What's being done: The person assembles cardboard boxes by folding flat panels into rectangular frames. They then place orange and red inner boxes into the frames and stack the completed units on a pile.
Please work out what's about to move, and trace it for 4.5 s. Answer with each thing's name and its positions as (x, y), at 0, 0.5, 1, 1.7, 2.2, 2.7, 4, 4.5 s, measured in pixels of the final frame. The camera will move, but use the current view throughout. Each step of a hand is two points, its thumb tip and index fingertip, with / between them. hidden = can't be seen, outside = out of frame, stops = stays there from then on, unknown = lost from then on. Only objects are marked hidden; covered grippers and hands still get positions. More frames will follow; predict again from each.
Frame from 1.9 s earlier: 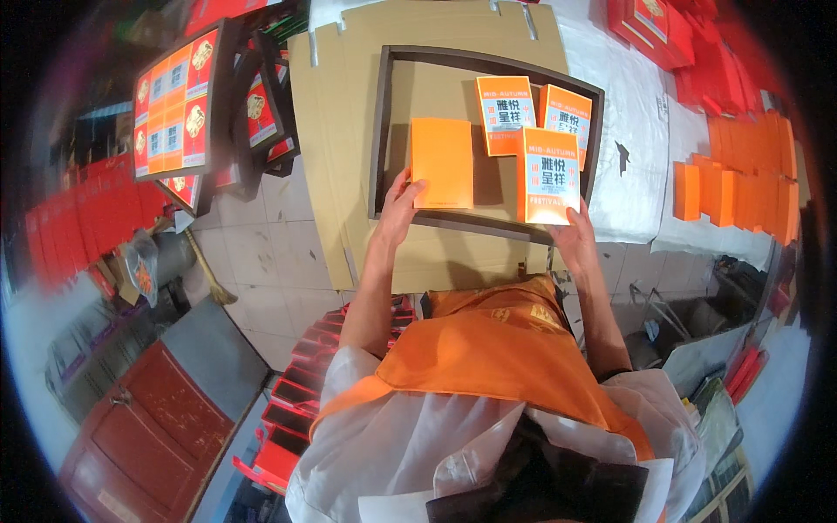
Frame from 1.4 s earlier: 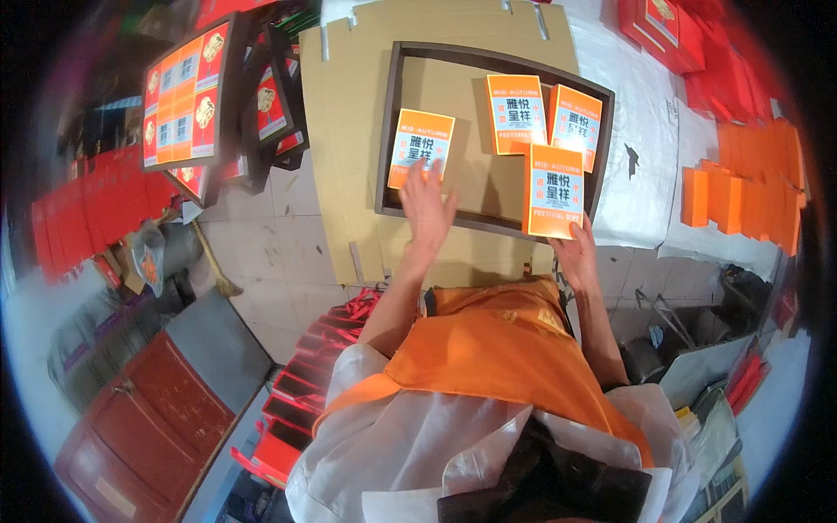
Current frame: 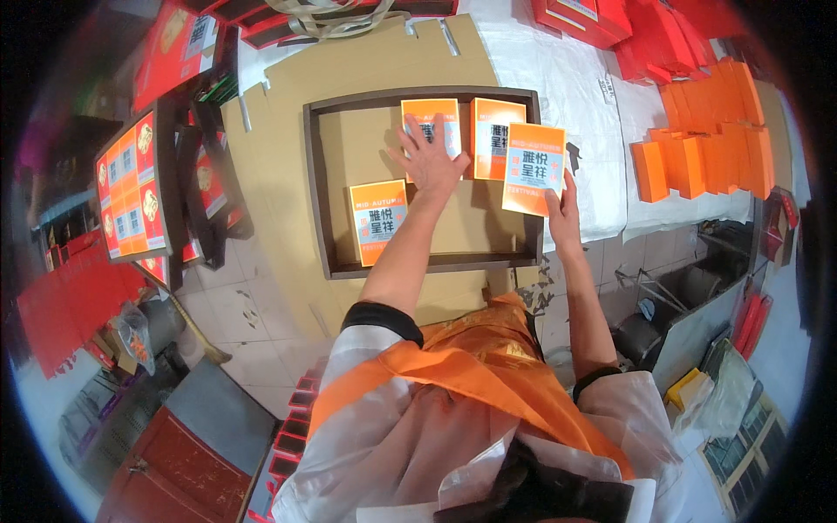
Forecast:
orange inner box: (381, 222) (373, 217) (390, 242) (385, 242) (415, 236) (424, 238) (428, 238) (432, 231)
orange inner box: (534, 169) (458, 213) (465, 218) (471, 228) (471, 224) (475, 223) (476, 226) (484, 222)
orange inner box: (430, 131) (414, 155) (414, 155) (414, 155) (414, 155) (414, 155) (402, 157) (405, 155)
orange inner box: (494, 137) (494, 137) (494, 137) (494, 137) (494, 137) (494, 135) (454, 142) (464, 139)
left hand: (461, 155)/(434, 117) (374, 177)/(347, 164) (417, 208)/(399, 197) (398, 209)/(375, 189) (426, 252)/(399, 224) (423, 206)/(382, 183) (409, 201)/(382, 185) (406, 202)/(382, 185)
right hand: (549, 191)/(563, 169) (483, 230)/(492, 207) (484, 236)/(488, 215) (500, 238)/(504, 221) (500, 237)/(500, 221) (505, 175)/(523, 146) (477, 166)/(485, 141) (486, 167)/(484, 147)

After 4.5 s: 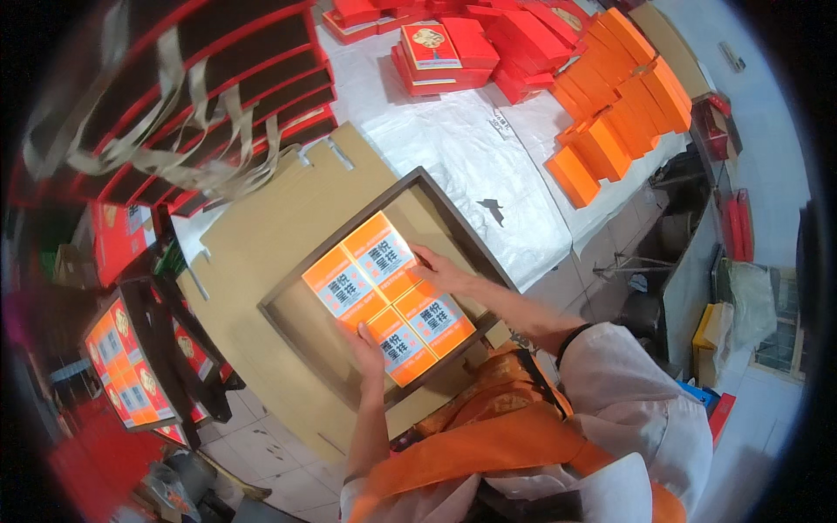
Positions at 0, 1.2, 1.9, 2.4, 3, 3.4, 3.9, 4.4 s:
red inner box with gold emblem: (429, 46) (427, 63) (318, 332) (305, 326) (295, 326) stops
red inner box with gold emblem: hidden (438, 107) (411, 257) (438, 294) (371, 409) (354, 384) (351, 369) (339, 382)
left hand: (361, 325)/(336, 316) (396, 89)/(405, 88) (318, 330)/(299, 324) (294, 327)/(277, 324) (327, 403)/(326, 392) (367, 397)/(345, 391) (380, 385)/(359, 372) (376, 394)/(356, 384)
right hand: (416, 266)/(408, 247) (445, 96)/(431, 101) (462, 255)/(440, 250) (488, 296)/(466, 283) (413, 398)/(405, 397) (389, 382)/(385, 381) (407, 375)/(405, 367) (410, 100)/(421, 77)

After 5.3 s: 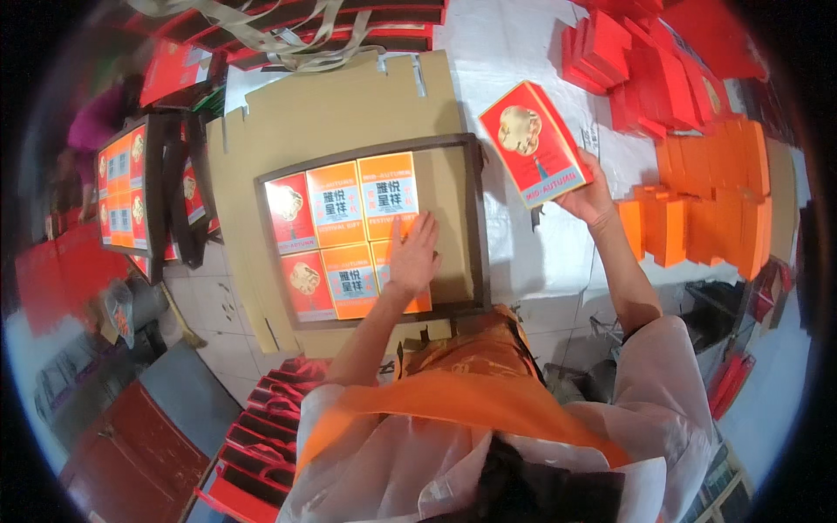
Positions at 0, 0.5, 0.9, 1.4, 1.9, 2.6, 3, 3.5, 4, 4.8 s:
red inner box with gold emblem: (531, 141) (463, 308) (460, 235) (440, 197) (437, 185) stops
large red gift bag: hidden hidden hidden hidden hidden hidden hidden (605, 79) (567, 64) (356, 182)
left hand: (441, 257)/(439, 222) (461, 283)/(446, 225) (433, 268)/(421, 234) (435, 264)/(413, 231) (430, 229)/(447, 204) (437, 243)/(450, 207) (436, 247)/(445, 211) (439, 240)/(447, 201) (434, 268)/(434, 241) (389, 324)/(376, 309)
right hand: (578, 146)/(546, 143) (497, 314)/(487, 284) (480, 253)/(494, 226) (456, 215)/(474, 190) (472, 220)/(481, 189) (583, 106)/(580, 98) (578, 216)/(585, 182) (651, 194)/(666, 175) (580, 188)/(582, 183) (632, 305)/(632, 251)

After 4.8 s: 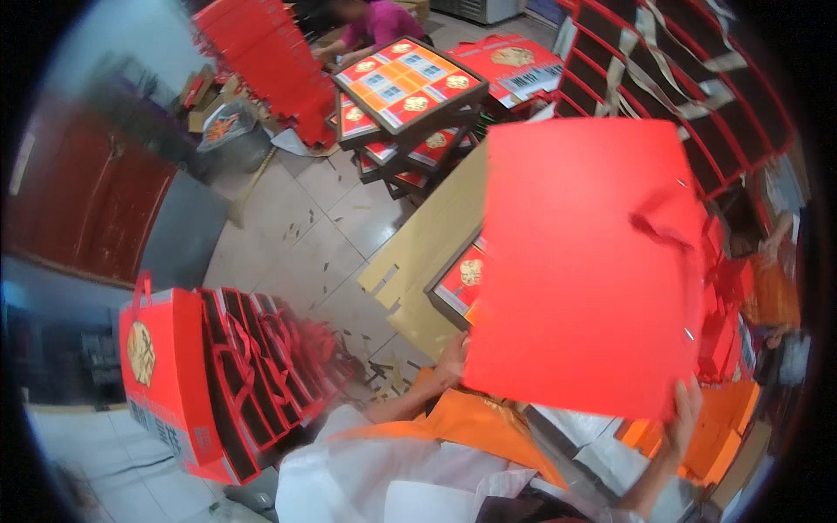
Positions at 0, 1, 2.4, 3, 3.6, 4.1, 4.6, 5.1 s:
red inner box with gold emblem: hidden hidden (545, 383) (550, 363) (553, 356) stops
large red gift bag: (586, 261) (421, 67) stops
left hand: (476, 359)/(475, 342) (548, 342)/(556, 321) (541, 386)/(535, 366) (546, 354)/(540, 346) (528, 379)/(540, 343) (522, 374)/(540, 357) (515, 371)/(538, 369) (526, 377)/(535, 361)
right hand: (681, 388)/(685, 370) (623, 338)/(622, 337) (561, 408)/(547, 399) (561, 378)/(560, 376) (540, 385)/(564, 376) stops

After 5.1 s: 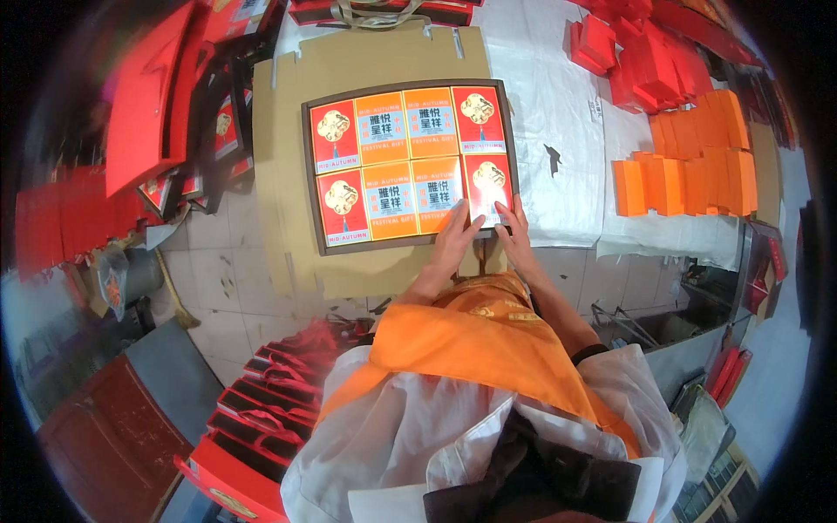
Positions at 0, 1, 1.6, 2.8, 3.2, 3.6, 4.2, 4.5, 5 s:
orange inner box: (390, 200) (398, 205) (436, 190) (402, 187) (400, 209) (336, 230) (125, 138) (138, 140) (138, 140)
orange inner box: (438, 194) (444, 198) (481, 185) (450, 177) (455, 204) (396, 214) (145, 91) (153, 106) (153, 106)
orange inner box: (381, 127) (382, 132) (421, 120) (387, 119) (391, 131) (306, 144) (109, 111) (124, 120) (124, 120)
orange inner box: (430, 122) (431, 122) (463, 117) (437, 112) (445, 124) (357, 123) (125, 72) (138, 89) (138, 89)
red inner box with gold emblem: (335, 135) (337, 142) (368, 125) (338, 128) (341, 138) (261, 164) (97, 147) (113, 152) (113, 152)
red inner box with gold emblem: (343, 207) (350, 214) (384, 194) (351, 199) (346, 212) (282, 241) (112, 178) (127, 175) (127, 175)
red inner box with gold emblem: (479, 118) (476, 116) (499, 114) (483, 107) (496, 121) (409, 105) (146, 34) (153, 58) (153, 58)
red inner box with gold emblem: (489, 187) (494, 191) (528, 180) (496, 165) (512, 201) (460, 200) (172, 45) (172, 68) (172, 68)
brown-rimmed cardboard tray: (409, 162) (411, 164) (445, 154) (419, 154) (421, 169) (346, 178) (123, 110) (138, 121) (138, 121)
large red gift bag: (148, 101) (148, 101) (144, 116) (253, 504) stops
foldable cardboard panel: hidden (322, 130) (322, 130) (322, 130) (322, 130) (322, 130) (322, 130) (322, 130) (389, 166)
left hand: (481, 234)/(476, 211) (318, 210)/(313, 214) (151, 153)/(165, 149) (263, 315)/(253, 314) (347, 214)/(336, 202) (280, 262)/(275, 245) (117, 204)/(114, 200) (151, 212)/(140, 214) (287, 212)/(275, 211)
right hand: (500, 227)/(510, 201) (509, 182)/(507, 177) (524, 170)/(521, 177) (509, 170)/(500, 170) (529, 197)/(524, 195) (498, 189)/(496, 185) (198, 38)/(210, 26) (339, 125)/(344, 113) (493, 188)/(510, 180)

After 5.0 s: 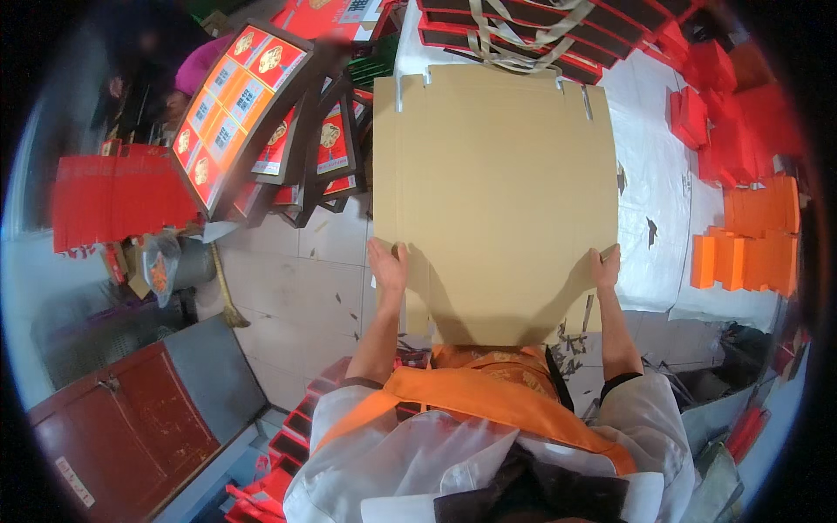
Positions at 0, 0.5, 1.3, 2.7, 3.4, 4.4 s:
foldable cardboard panel: (494, 209) (517, 226) (516, 207) (520, 242) (515, 231) (510, 225)
left hand: (394, 246)/(378, 242) (390, 268)/(389, 259) (456, 255)/(442, 245) (451, 335)/(463, 321) (535, 319)/(565, 314) (538, 310)/(544, 301)
right hand: (594, 249)/(608, 242) (638, 259)/(632, 248) (589, 244)/(604, 222) (622, 312)/(609, 301) (584, 310)/(583, 308) (579, 327)/(565, 310)

